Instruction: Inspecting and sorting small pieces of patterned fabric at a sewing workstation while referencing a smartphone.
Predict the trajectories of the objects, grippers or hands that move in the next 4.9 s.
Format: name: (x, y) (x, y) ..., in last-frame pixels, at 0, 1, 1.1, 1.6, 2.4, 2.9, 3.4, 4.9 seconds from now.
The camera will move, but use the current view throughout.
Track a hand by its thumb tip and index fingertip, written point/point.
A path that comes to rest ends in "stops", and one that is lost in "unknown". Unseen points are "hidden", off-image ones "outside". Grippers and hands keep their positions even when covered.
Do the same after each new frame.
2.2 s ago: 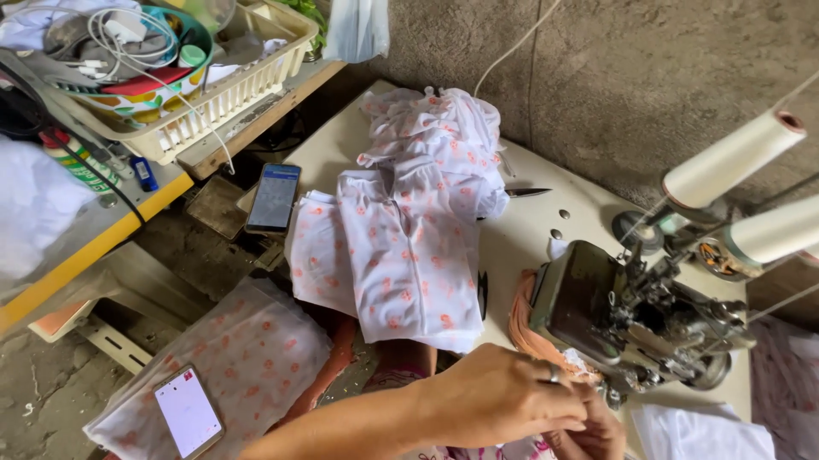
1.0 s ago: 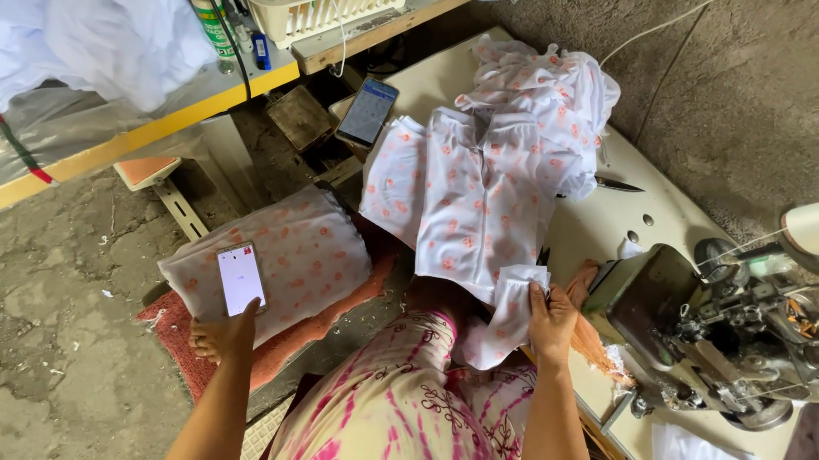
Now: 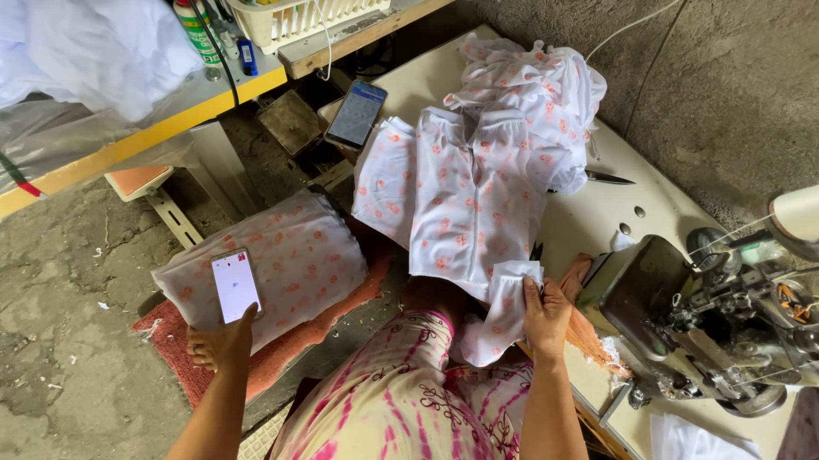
white smartphone: (235, 286) (235, 286) (235, 286) (240, 282) (478, 189) (474, 203) stops
small white cuffed garment with orange print: (502, 316) (502, 315) (503, 315) (506, 316) (507, 312) (508, 310) (509, 312) (513, 382)
left hand: (259, 302)/(187, 335) (263, 300)/(191, 336) (257, 298)/(186, 338) (277, 305)/(207, 287) (481, 234)/(455, 177) (483, 226)/(443, 179) (490, 222)/(439, 178) (536, 316)/(535, 307)
right hand: (532, 278)/(529, 296) (532, 278)/(532, 300) (532, 279)/(534, 301) (531, 282)/(538, 305) (532, 281)/(527, 295) (531, 280)/(527, 295) (533, 283)/(530, 299) (556, 389)/(554, 391)

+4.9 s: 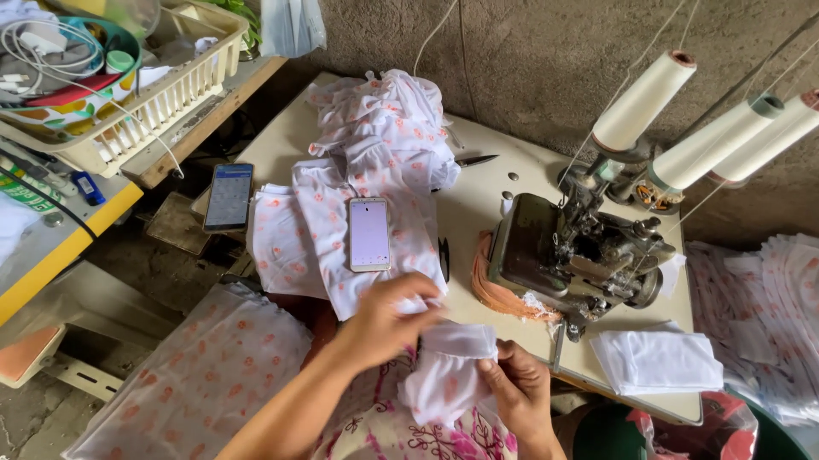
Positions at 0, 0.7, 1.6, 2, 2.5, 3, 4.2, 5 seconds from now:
black smartphone: (229, 197) (229, 197) (231, 181) (226, 197) (184, 375) (182, 382) stops
small white cuffed garment with orange print: (448, 374) (471, 360) (477, 354) (477, 355) (485, 362) (473, 363) stops
left hand: (433, 309)/(429, 301) (227, 215)/(223, 220) (253, 194)/(207, 180) (248, 206)/(200, 188) (219, 334)/(168, 353) (187, 434)/outside (189, 417)/(129, 456) (200, 397)/(126, 436)
right hand: (484, 362)/(484, 364) (508, 339)/(504, 339) (510, 337)/(506, 341) (508, 337)/(504, 340) (520, 339)/(515, 341) (508, 337)/(507, 340) (502, 333)/(501, 336) (509, 339)/(508, 340)

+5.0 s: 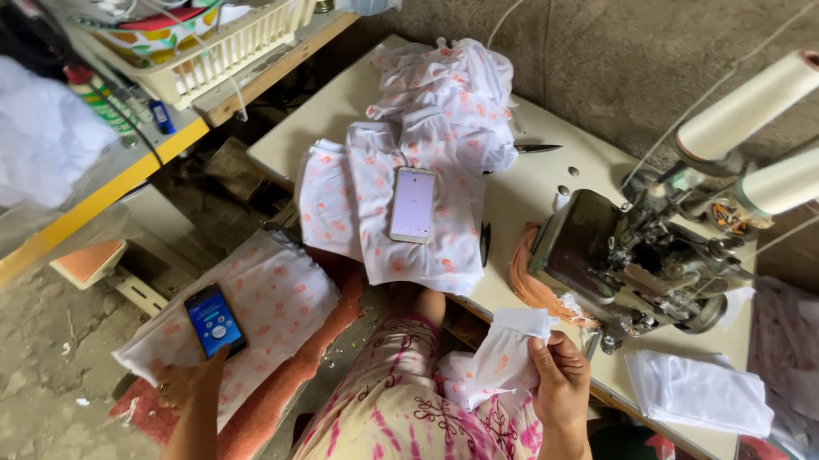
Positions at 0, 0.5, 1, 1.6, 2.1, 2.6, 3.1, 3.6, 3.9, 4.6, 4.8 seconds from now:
small white cuffed garment with orange print: (496, 362) (504, 362) (522, 374) (519, 378) (521, 347) (521, 360) (512, 336) (527, 299) (517, 291) (515, 290) (513, 315)
left hand: (231, 335)/(163, 355) (394, 234)/(354, 198) (424, 229)/(377, 178) (471, 258)/(459, 220) (586, 333)/(576, 318) (599, 344)/(595, 323) (596, 329)/(586, 315) (634, 259)/(647, 251) (608, 238)/(622, 231) (594, 225)/(601, 218) (597, 249)/(602, 243)
right hand: (538, 343)/(537, 344) (542, 351)/(538, 349) (562, 370)/(563, 371) (556, 368)/(553, 372) (569, 343)/(590, 341) (588, 343)/(584, 344) (604, 306)/(598, 309) (531, 328)/(542, 326) (517, 325)/(523, 332) (517, 348)/(523, 351) (507, 361)/(515, 359)

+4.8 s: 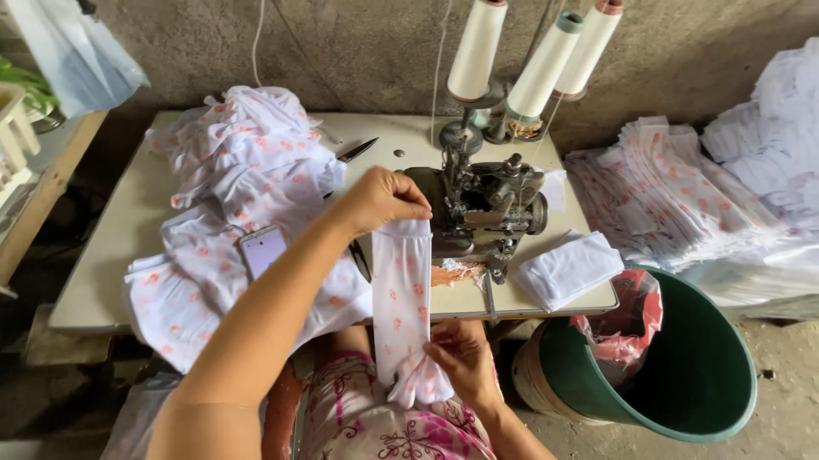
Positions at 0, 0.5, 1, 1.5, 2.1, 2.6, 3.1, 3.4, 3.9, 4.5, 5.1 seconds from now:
small white cuffed garment with orange print: (404, 309) (429, 334) (443, 332) (447, 327) (445, 322) (440, 321) (435, 314) (433, 300) (432, 283) (431, 276) (432, 255)
left hand: (430, 216)/(430, 210) (445, 251)/(448, 233) (450, 262)/(457, 231) (449, 264)/(457, 230) (452, 252)/(461, 228) (451, 250)/(460, 230) (454, 254)/(454, 236) (457, 258)/(456, 236) (460, 258)/(456, 241) (456, 244)/(458, 236) (295, 269)/(231, 259)
right hand: (426, 347)/(431, 340) (440, 366)/(444, 369) (463, 364)/(465, 359) (470, 361)/(470, 354) (467, 359)/(468, 355) (460, 358)/(460, 353) (454, 348)/(456, 346) (457, 326)/(459, 323) (453, 291)/(452, 289) (459, 270)/(457, 274) (464, 295)/(476, 273)

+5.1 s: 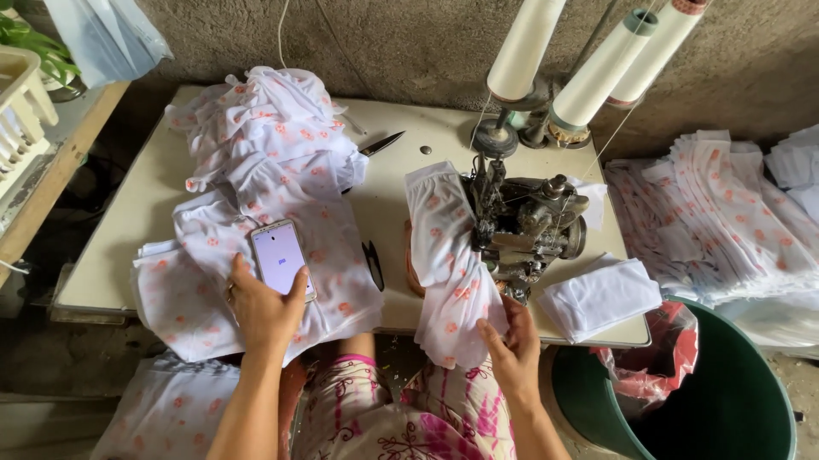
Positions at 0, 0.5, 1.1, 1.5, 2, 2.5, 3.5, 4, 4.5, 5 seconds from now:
white smartphone: (280, 261) (289, 260) (624, 308) (611, 274) (610, 296) (606, 296) (614, 296) stops
left hand: (305, 273)/(240, 256) (324, 294)/(252, 255) (611, 346)/(606, 279) (609, 336)/(601, 274) (594, 345)/(593, 287) (530, 392)/(551, 363) (403, 357)/(410, 328) (418, 356)/(424, 333) (408, 348)/(409, 324) (407, 352)/(410, 328)
right hand: (482, 323)/(498, 298) (488, 367)/(508, 333) (660, 319)/(629, 302) (651, 278)/(625, 293) (638, 325)/(628, 316) (615, 328)/(623, 320) (628, 307)/(637, 269) (617, 290)/(638, 274) (646, 300)/(648, 289) (623, 317)/(646, 290)

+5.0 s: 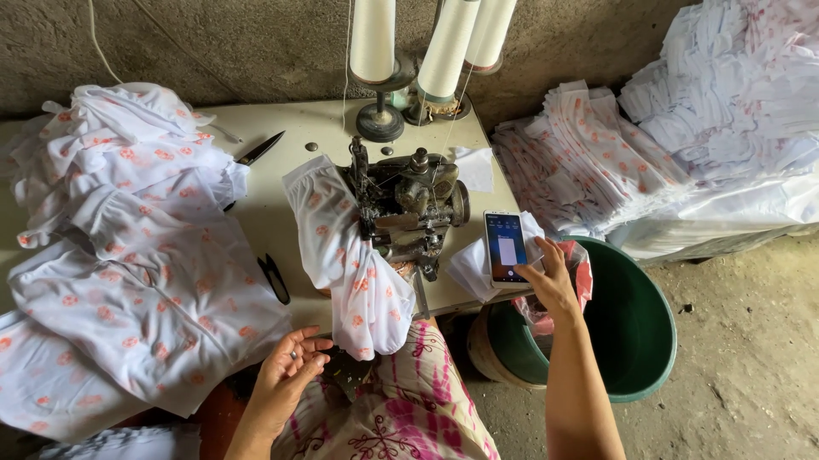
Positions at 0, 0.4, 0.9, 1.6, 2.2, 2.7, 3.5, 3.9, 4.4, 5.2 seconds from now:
small white cuffed garment with orange print: (348, 261) (348, 261) (348, 261) (348, 261) (355, 267) (343, 267) (349, 293) (358, 300) (356, 296) (357, 287)
left hand: (322, 357)/(323, 331) (326, 346)/(320, 321) (330, 342)/(322, 320) (347, 337)/(330, 322) (368, 343)/(353, 320) (263, 300)/(235, 267) (335, 380)/(312, 351) (399, 396)/(391, 376) (428, 406)/(423, 389) (322, 267)/(322, 278)
right hand: (518, 265)/(536, 236) (543, 255)/(550, 234) (537, 264)/(544, 246) (526, 272)/(541, 255) (395, 340)/(407, 332) (401, 371)/(417, 366) (393, 348)/(390, 347) (424, 381)/(431, 385) (434, 395)/(429, 389) (427, 368)/(432, 368)

